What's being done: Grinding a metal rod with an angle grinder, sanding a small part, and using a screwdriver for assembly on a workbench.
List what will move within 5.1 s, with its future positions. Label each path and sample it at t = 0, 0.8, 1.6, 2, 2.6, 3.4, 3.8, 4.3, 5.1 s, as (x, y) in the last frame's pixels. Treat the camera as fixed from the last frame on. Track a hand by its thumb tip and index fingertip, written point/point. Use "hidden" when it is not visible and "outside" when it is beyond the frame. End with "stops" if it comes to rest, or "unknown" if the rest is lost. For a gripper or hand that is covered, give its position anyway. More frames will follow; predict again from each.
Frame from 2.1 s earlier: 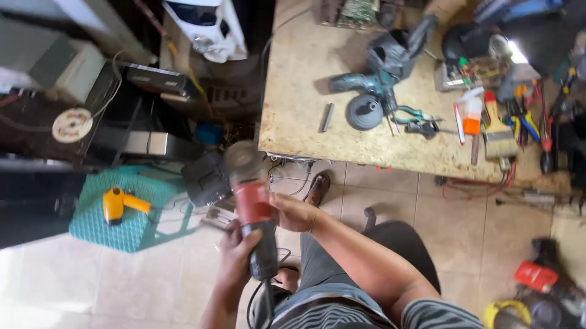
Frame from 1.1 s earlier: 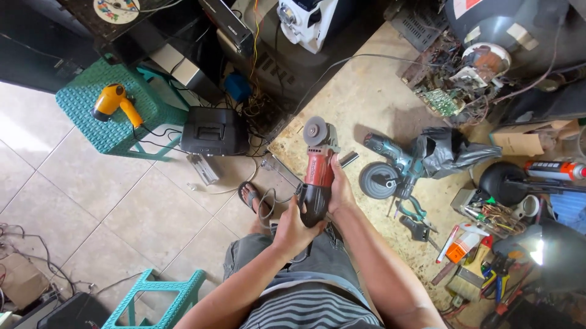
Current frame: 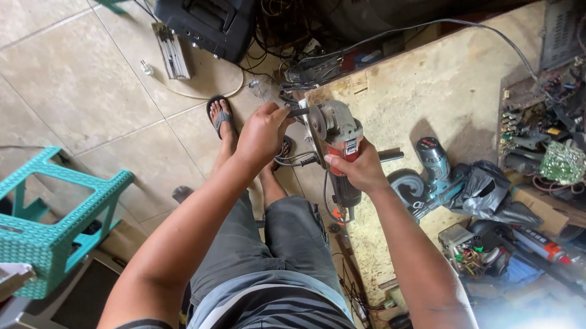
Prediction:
red and black angle grinder: (342, 154) (335, 141) stops
left hand: (294, 120)/(289, 114) (290, 119)/(291, 109) (289, 118)/(290, 105) (290, 119)/(291, 107) (285, 119)/(292, 108) (288, 119)/(292, 109) (290, 119)/(293, 112) (291, 118)/(291, 115) (293, 116)/(287, 126)
right hand: (325, 161)/(338, 145) (321, 149)/(328, 136) stops

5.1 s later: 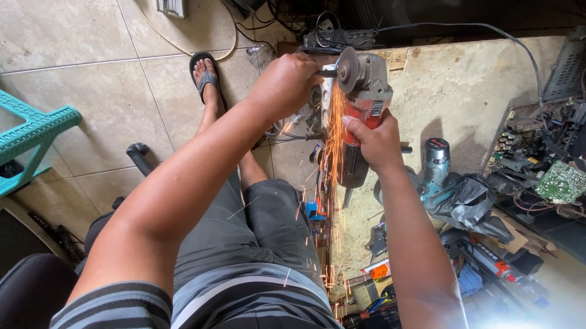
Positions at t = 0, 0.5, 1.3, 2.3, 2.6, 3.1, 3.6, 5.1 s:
left hand: (319, 77)/(308, 87) (320, 76)/(306, 88) (316, 85)/(318, 71) (315, 77)/(313, 77) (314, 78)/(315, 77) (313, 78)/(315, 81) (314, 76)/(314, 79) (319, 75)/(308, 84)

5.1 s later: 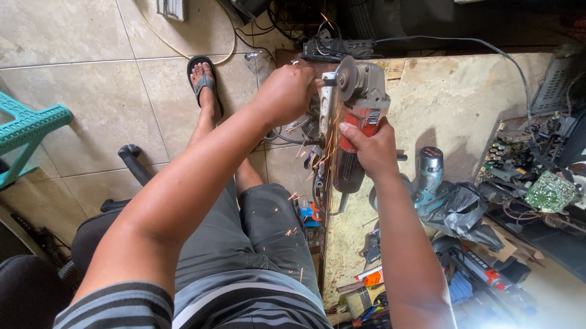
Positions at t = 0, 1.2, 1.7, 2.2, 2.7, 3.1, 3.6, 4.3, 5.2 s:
left hand: (319, 82)/(308, 90) (319, 82)/(310, 83) (322, 81)/(314, 83) (324, 80)/(310, 86) (323, 80)/(310, 86) (323, 79)/(308, 91) (326, 77)/(307, 91) (324, 76)/(320, 99) (325, 87)/(319, 81)

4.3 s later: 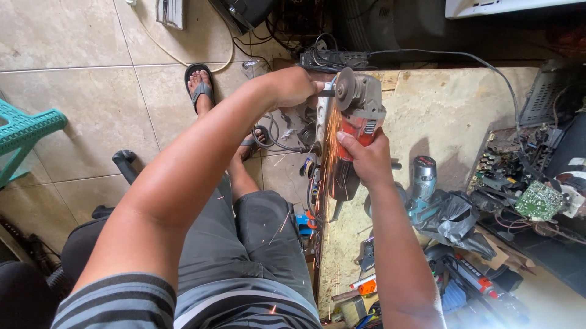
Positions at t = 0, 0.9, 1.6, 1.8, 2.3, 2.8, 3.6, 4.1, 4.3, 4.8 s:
left hand: (319, 85)/(315, 107) (321, 95)/(315, 90) (321, 96)/(311, 99) (322, 94)/(311, 97) (321, 94)/(311, 96) (323, 92)/(310, 98) (326, 89)/(309, 102) (326, 99)/(319, 90) (324, 96)/(319, 88) (320, 93)/(312, 92)

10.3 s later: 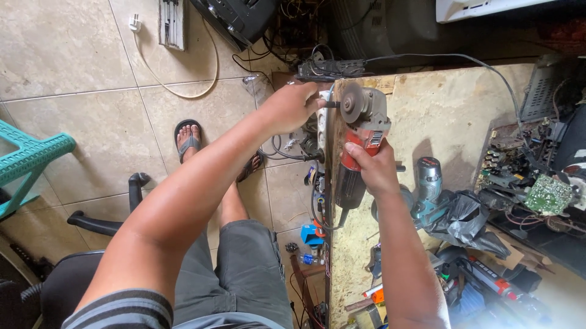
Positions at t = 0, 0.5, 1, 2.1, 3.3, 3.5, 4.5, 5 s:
red and black angle grinder: (360, 143) (358, 141) (357, 142) (365, 147) (377, 214) (379, 219) (327, 215) (181, 111)
short dark metal rod: (330, 104) (327, 103) (328, 104) (321, 98) hidden hidden hidden (57, 127)
left hand: (324, 101)/(317, 102) (326, 104)/(315, 105) (327, 103)/(318, 104) (315, 100)/(306, 105) (347, 112)/(337, 108) (347, 111)/(337, 107) (274, 165)/(276, 155) (79, 116)/(75, 128)
right hand: (345, 143)/(358, 139) (342, 143)/(359, 139) (342, 143)/(359, 137) (356, 147)/(361, 141) (385, 220)/(368, 202) (380, 225)/(372, 205) (326, 228)/(313, 187) (172, 112)/(180, 107)

